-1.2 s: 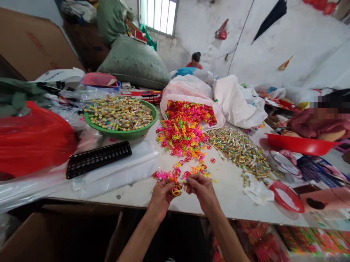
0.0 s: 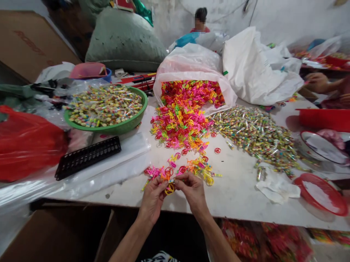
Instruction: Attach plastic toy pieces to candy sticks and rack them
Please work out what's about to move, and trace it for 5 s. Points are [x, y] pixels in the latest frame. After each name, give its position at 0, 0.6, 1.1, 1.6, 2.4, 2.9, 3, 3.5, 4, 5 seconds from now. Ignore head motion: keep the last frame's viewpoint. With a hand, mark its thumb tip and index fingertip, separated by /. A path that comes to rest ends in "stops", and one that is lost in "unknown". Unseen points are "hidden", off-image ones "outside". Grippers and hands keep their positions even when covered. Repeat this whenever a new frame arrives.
orange toy bicycle with yellow and red wheels: [169, 181] [173, 170] [173, 170] [173, 170] [173, 170] [173, 170] [173, 170] hidden hidden hidden
pink toy bicycle: hidden hidden [170, 153] [181, 170] [186, 173] [180, 176] [176, 176] [172, 175] [164, 175] [164, 175]
clear candy stick: hidden hidden [236, 148] [196, 167] [193, 172] [187, 175] [183, 176] [178, 175] [173, 181] hidden
left hand: [170, 182]/[167, 182] [173, 160]/[172, 159] [175, 149]/[174, 146] [185, 167]/[184, 160] [187, 174]/[186, 164] [181, 174]/[180, 167] [178, 173]/[177, 168] [175, 172]/[174, 167] [171, 158]/[171, 154] [206, 146]/[208, 144]
right hand: [174, 180]/[176, 179] [220, 145]/[218, 141] [236, 149]/[234, 148] [199, 163]/[196, 164] [197, 171]/[194, 172] [188, 176]/[186, 173] [184, 175]/[183, 173] [182, 174]/[179, 174] [204, 154]/[203, 152] [235, 163]/[233, 161]

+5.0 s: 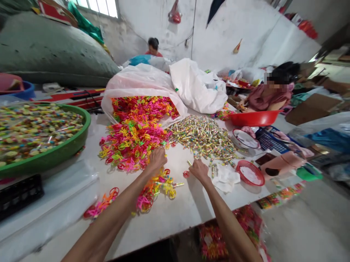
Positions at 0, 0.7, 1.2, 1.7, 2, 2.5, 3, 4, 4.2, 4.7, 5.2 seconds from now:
yellow-orange toy bicycle: [162, 157] [153, 178] [151, 185] [153, 195] [148, 200] [140, 197] [145, 201] hidden hidden hidden hidden
clear candy stick: [190, 164] [169, 169] [156, 187] [159, 192] [151, 196] [148, 196] hidden hidden hidden hidden hidden
pink toy bicycle with yellow wheel: hidden hidden hidden hidden hidden hidden [163, 163] [169, 164] [169, 164] [177, 171] [180, 167]
clear candy stick: hidden hidden hidden hidden hidden hidden hidden [191, 158] [188, 166] [198, 178] [192, 175]
left hand: [165, 158]/[168, 155] [148, 170]/[149, 170] [147, 191]/[152, 182] [151, 198]/[152, 191] [145, 199]/[147, 193] [135, 199]/[136, 191] [162, 164]/[167, 160] [162, 156]/[162, 157] [162, 160]/[164, 159] [176, 167]/[180, 167] [181, 167]/[183, 166]
right hand: [194, 168]/[193, 166] [167, 169]/[169, 167] [157, 186]/[156, 188] [157, 193]/[157, 197] [153, 193]/[152, 197] [152, 193]/[150, 192] [177, 174]/[176, 176] [193, 160]/[192, 160] [189, 162]/[189, 161] [194, 177]/[197, 178] [194, 173]/[196, 172]

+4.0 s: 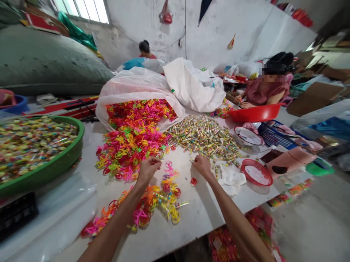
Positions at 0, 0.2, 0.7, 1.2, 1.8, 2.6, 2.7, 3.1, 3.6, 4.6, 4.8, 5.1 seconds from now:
pink toy bicycle with yellow wheel: [169, 170] [169, 170] [178, 176] [181, 172] [177, 194] [168, 191] stops
clear candy stick: [192, 161] [189, 170] [201, 183] [194, 181] [183, 188] hidden hidden hidden hidden hidden hidden hidden
green toy bicycle: hidden hidden hidden hidden hidden hidden hidden [159, 157] [147, 154] [154, 150] [155, 153] [161, 175]
left hand: [161, 162]/[161, 163] [161, 166]/[164, 165] [177, 172]/[181, 172] [181, 173]/[184, 171] [179, 192]/[180, 186] [161, 178]/[164, 169] [157, 170]/[163, 163] [160, 163]/[163, 159] [149, 154]/[144, 152] [155, 152]/[151, 152] [154, 156]/[152, 157] [159, 177]/[158, 176]
right hand: [195, 163]/[193, 163] [190, 166]/[190, 165] [196, 183]/[200, 183] [196, 179]/[198, 177] [186, 188]/[185, 185] [176, 166]/[176, 166] [172, 158]/[170, 157] [172, 161]/[169, 161] [177, 161]/[176, 161] [171, 158]/[171, 160] [169, 157]/[168, 158] [174, 162]/[174, 162]

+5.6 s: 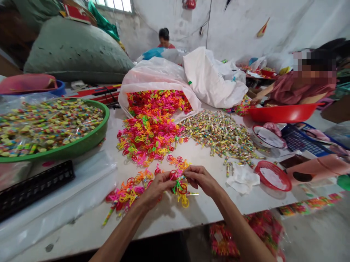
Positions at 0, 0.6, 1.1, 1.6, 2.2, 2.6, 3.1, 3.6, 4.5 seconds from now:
green toy bicycle: [178, 183] [180, 190] [186, 187] [197, 182] stops
clear candy stick: [184, 175] [184, 183] [191, 185] hidden hidden hidden hidden hidden hidden
magenta toy bicycle: hidden hidden hidden [174, 152] [178, 176] [180, 179] [181, 184] [183, 181] [180, 186]
clear candy stick: hidden hidden hidden [212, 149] [189, 175] [188, 179] [191, 184] [190, 179] [192, 184]
left hand: [179, 182]/[181, 182] [181, 189]/[184, 188] [184, 180]/[184, 177] [176, 157]/[178, 153] [182, 179]/[182, 173] [183, 183]/[183, 176] [186, 182]/[183, 177] [187, 179]/[187, 173] [181, 189]/[179, 178]
right hand: [186, 172]/[186, 177] [189, 184]/[185, 181] [194, 184]/[191, 180] [214, 151]/[212, 149] [189, 174]/[192, 172] [189, 180]/[190, 176] [189, 184]/[190, 183] [193, 177]/[192, 178] [191, 184]/[190, 179]

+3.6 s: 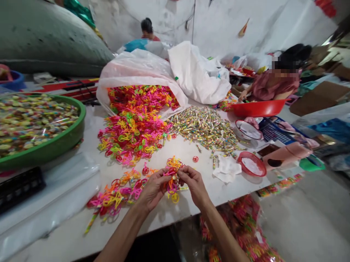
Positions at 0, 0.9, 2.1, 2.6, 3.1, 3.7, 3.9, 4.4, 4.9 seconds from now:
yellow toy bicycle: hidden hidden [148, 145] [159, 179] [154, 172] [160, 177] stops
clear candy stick: hidden hidden [209, 152] [172, 160] [164, 174] [171, 177] stops
left hand: [174, 176]/[174, 169] [168, 186]/[167, 175] [155, 147]/[154, 145] [156, 180]/[161, 174] [157, 179]/[156, 167] [164, 185]/[168, 176] [164, 185]/[167, 178] [167, 184]/[170, 175] [168, 181]/[170, 177]
right hand: [180, 172]/[179, 174] [177, 180]/[177, 175] [214, 156]/[212, 156] [175, 164]/[172, 159] [166, 172]/[163, 173] [175, 177]/[170, 178] [174, 178]/[170, 178] [177, 172]/[178, 178] [174, 175]/[173, 180]

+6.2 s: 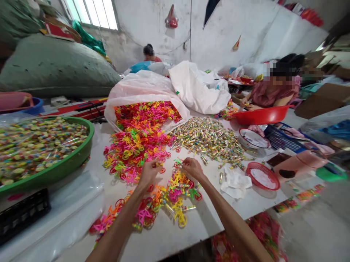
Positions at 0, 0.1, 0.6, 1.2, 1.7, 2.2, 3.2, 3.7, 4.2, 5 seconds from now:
yellow toy bicycle with red wheels: [152, 164] [150, 166] [149, 188] [160, 197] [162, 202] hidden hidden hidden hidden hidden
clear candy stick: hidden hidden [202, 155] [174, 186] [171, 193] hidden hidden hidden hidden hidden
pink toy bicycle: hidden hidden hidden hidden hidden hidden hidden [136, 170] [146, 183] [151, 196]
clear candy stick: hidden hidden hidden hidden hidden hidden [162, 189] [163, 191] [170, 181] [164, 191]
right hand: [183, 163]/[183, 163] [190, 164]/[190, 164] [201, 158]/[200, 162] [170, 188]/[173, 184] [169, 192]/[174, 196] unknown

